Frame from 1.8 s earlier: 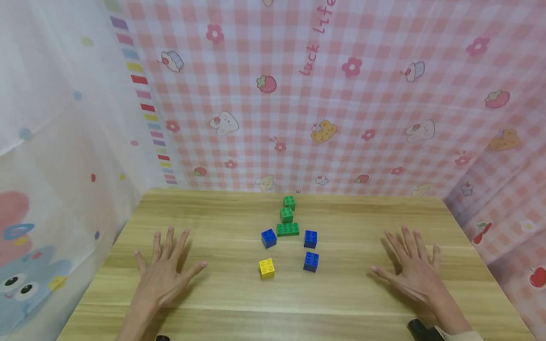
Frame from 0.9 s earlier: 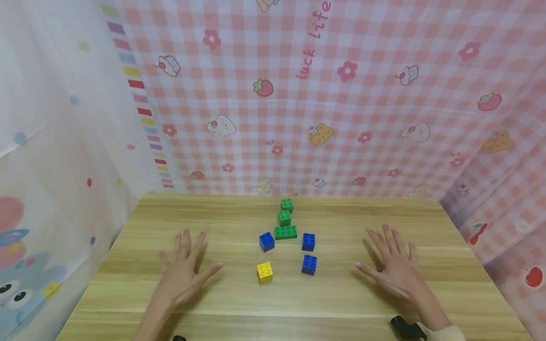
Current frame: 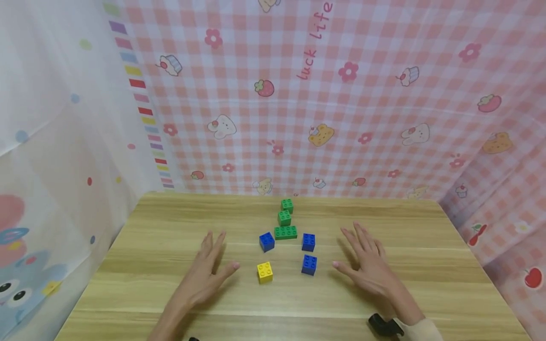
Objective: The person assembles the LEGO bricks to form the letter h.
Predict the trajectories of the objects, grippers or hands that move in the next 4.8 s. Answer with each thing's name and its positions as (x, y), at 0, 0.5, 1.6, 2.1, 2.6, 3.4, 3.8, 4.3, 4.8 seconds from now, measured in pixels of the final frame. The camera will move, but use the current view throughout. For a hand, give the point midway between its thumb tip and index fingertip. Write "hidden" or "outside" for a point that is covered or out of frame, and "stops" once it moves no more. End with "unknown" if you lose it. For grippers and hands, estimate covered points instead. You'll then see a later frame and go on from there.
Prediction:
yellow square brick: (265, 273) (265, 273) (265, 273) (265, 271) (265, 271) (269, 270) (273, 269) (276, 267) (280, 266)
blue square brick: (309, 265) (309, 265) (309, 265) (309, 264) (309, 264) (308, 262) (308, 259) (307, 258) (305, 255)
left hand: (231, 243) (241, 244) (259, 255) (265, 264) (266, 267) (269, 265) (272, 264) (275, 262) (278, 262)
right hand: (334, 242) (324, 241) (308, 252) (304, 257) (303, 258) (302, 256) (302, 254) (301, 252) (299, 250)

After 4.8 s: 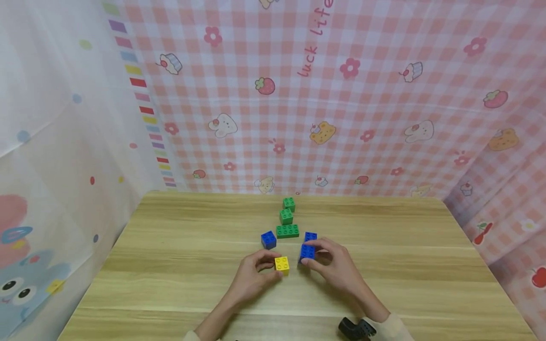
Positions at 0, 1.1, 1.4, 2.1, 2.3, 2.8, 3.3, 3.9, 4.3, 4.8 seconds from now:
yellow square brick: (282, 265) (289, 262) (290, 262) (291, 263) (293, 265) (294, 268) stops
blue square brick: (307, 254) (300, 252) (299, 252) (296, 253) stops
left hand: (280, 261) (287, 258) stops
right hand: (300, 249) (293, 247) (291, 248) (289, 249) stops

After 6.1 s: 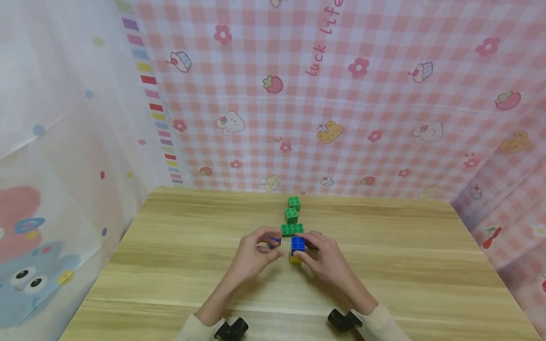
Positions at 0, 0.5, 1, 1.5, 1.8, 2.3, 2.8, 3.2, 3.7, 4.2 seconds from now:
blue square brick: (316, 236) (316, 236) (316, 236) (317, 238) (317, 237) (318, 238) (318, 239) (318, 242) (318, 244) (318, 247)
left hand: (281, 239) (271, 230) (266, 232) (271, 235) (274, 234) (275, 236) (274, 237) (274, 239) (275, 242) (276, 248)
right hand: (292, 241) (298, 240) (306, 236) (312, 232) (313, 233) (313, 233) (313, 235) (312, 237) (313, 239) (313, 242)

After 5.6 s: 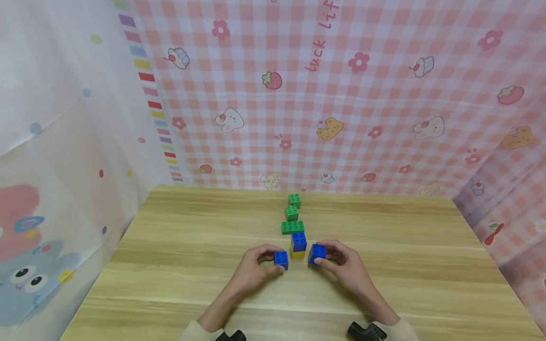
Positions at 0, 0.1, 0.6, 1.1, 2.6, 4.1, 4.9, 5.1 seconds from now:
blue square brick: (281, 260) (282, 261) (286, 263) (290, 266) (293, 274) stops
blue square brick: (317, 253) (316, 254) (314, 254) (311, 254) (297, 263) stops
left hand: (282, 257) (283, 257) (287, 260) (290, 263) stops
right hand: (313, 248) (312, 248) (310, 248) (306, 249) (293, 258) stops

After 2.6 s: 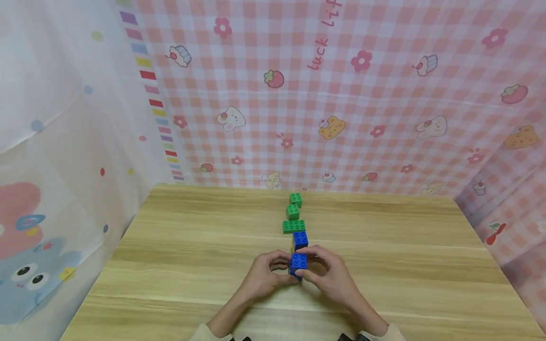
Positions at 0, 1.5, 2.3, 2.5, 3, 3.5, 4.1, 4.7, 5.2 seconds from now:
blue square brick: (294, 274) (295, 275) (296, 274) (296, 274) (294, 274) (291, 271) (285, 266) (279, 257) (280, 253)
blue square brick: (299, 262) (297, 263) (297, 264) (297, 264) (294, 262) (291, 260) (285, 255) (279, 247) (280, 243)
left hand: (295, 265) (295, 265) (296, 262) (296, 262) (293, 262) (289, 261) (283, 257) (278, 250) (278, 246)
right hand: (294, 257) (292, 259) (292, 259) (292, 259) (297, 258) (303, 251) (310, 243) (313, 233) (313, 228)

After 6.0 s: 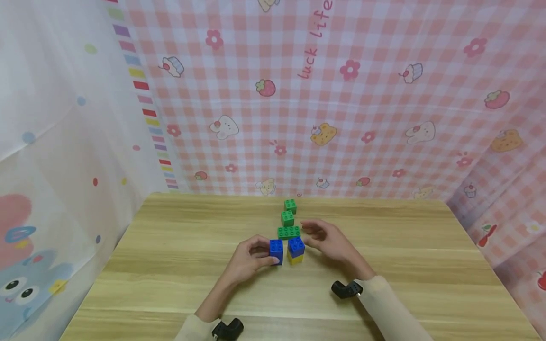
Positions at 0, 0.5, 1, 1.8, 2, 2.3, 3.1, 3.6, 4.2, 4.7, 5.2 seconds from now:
long green brick: (288, 232) (288, 232) (288, 232) (292, 233) (292, 232) (292, 233) (297, 230) (299, 228) (298, 228) (295, 229) (290, 232)
left hand: (274, 249) (274, 249) (274, 249) (274, 249) (273, 249) (273, 249) (273, 250) (273, 249) (274, 249) (273, 243) (271, 235)

